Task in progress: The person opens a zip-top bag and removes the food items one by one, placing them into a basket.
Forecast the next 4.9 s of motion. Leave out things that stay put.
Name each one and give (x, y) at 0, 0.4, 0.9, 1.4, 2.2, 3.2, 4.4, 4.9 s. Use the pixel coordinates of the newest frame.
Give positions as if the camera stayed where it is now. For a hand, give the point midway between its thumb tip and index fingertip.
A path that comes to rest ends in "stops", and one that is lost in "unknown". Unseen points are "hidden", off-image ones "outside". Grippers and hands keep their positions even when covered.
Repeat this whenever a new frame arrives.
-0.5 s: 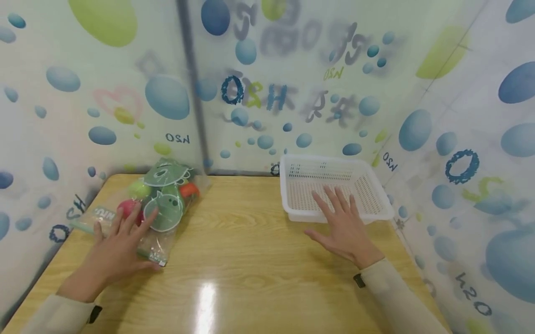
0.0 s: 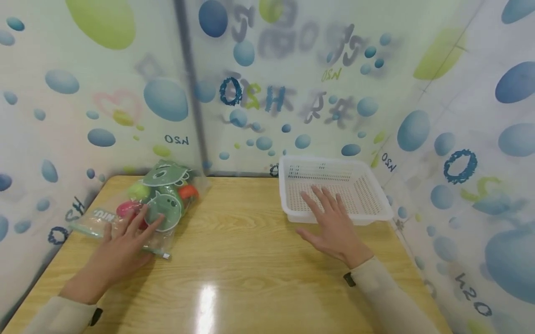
clear zip-top bag with green print: (149, 204) (151, 203) (160, 203) (174, 203) (199, 203) (207, 204) (209, 204) (214, 205)
bright red apple: (128, 211) (130, 212) (139, 215) (152, 219) (185, 227) (191, 234) hidden (205, 229)
light green pear: (139, 191) (139, 192) (144, 194) (152, 201) (176, 214) (187, 218) (186, 219) (191, 217)
left hand: (154, 237) (159, 234) (172, 231) (193, 227) (225, 221) (244, 226) (222, 229) (203, 237)
right hand: (295, 211) (287, 212) (269, 216) (249, 221) (235, 227) (243, 228) (248, 225) (255, 218)

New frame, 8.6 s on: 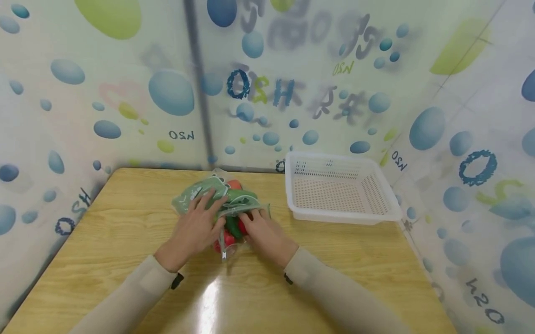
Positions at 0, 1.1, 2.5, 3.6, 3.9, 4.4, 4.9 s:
dark red round fruit: (243, 225) (297, 187) (349, 188) (339, 184) stops
right hand: (236, 225) (290, 188) (344, 185) (304, 178) (269, 198) (231, 229) (228, 235)

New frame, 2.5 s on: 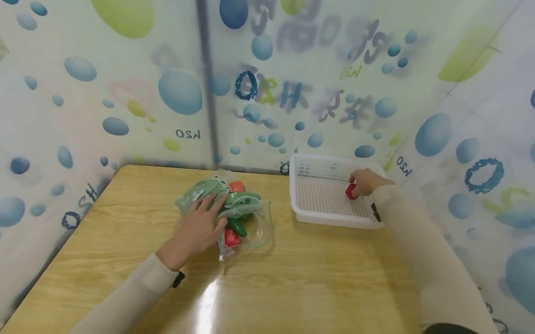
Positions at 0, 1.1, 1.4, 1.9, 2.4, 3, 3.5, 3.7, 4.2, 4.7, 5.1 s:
dark red round fruit: (353, 191) (343, 187) stops
bright red apple: (232, 238) (232, 238) (232, 238) (232, 238) (238, 235) (239, 236) (242, 235) (244, 231) (256, 221) (275, 208) (299, 193)
right hand: (348, 189) (309, 180) (274, 199) (236, 228) (232, 235) (231, 236) (235, 236) (237, 232) (248, 223) (265, 211) (288, 196)

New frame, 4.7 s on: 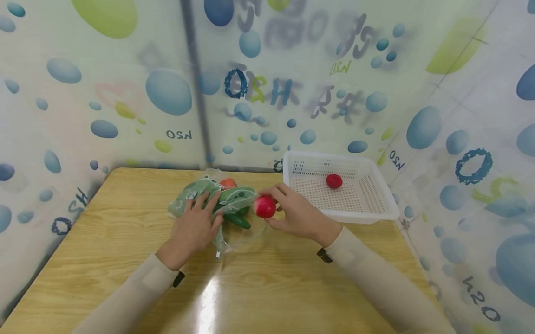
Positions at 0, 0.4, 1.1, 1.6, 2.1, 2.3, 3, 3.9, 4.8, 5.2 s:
bright red apple: (265, 206) (289, 191) (341, 174) (349, 178) (350, 187) (350, 190) stops
right hand: (258, 209) (281, 193) (333, 175) (346, 179) (347, 187) (346, 188) (334, 180) (260, 202) (230, 222) (229, 221)

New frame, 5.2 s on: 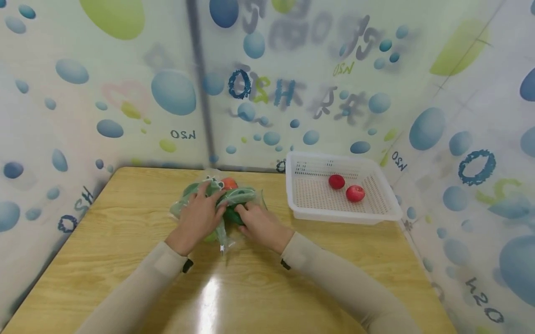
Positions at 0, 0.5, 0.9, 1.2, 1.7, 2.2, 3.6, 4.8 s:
green cucumber: (233, 215) (233, 214) (234, 211) (238, 210) (252, 202) (301, 174) (333, 190) (333, 192)
right hand: (232, 220) (234, 218) (241, 217) (249, 210) (272, 196) (314, 175) (341, 189) (319, 182)

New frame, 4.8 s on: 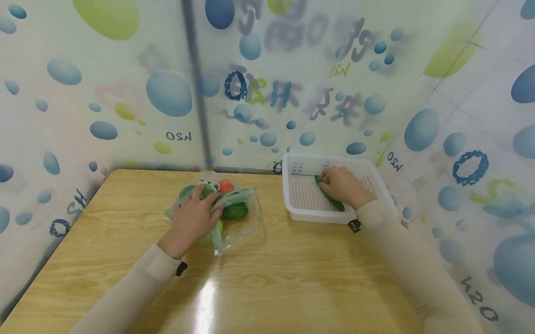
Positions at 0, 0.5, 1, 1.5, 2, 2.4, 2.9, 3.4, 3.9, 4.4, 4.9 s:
light green pear: (213, 231) (213, 231) (213, 231) (213, 231) (222, 227) (223, 227) (226, 229) (229, 231) (233, 233) (238, 228) (242, 225)
left hand: (216, 198) (211, 208) (208, 222) (206, 222) (207, 220) (207, 218) (211, 217) (214, 205) (213, 200) stops
right hand: (316, 183) (284, 196) (240, 222) (226, 229) (218, 226) (215, 227) (214, 229) (219, 230) (220, 233) (227, 230) (231, 227)

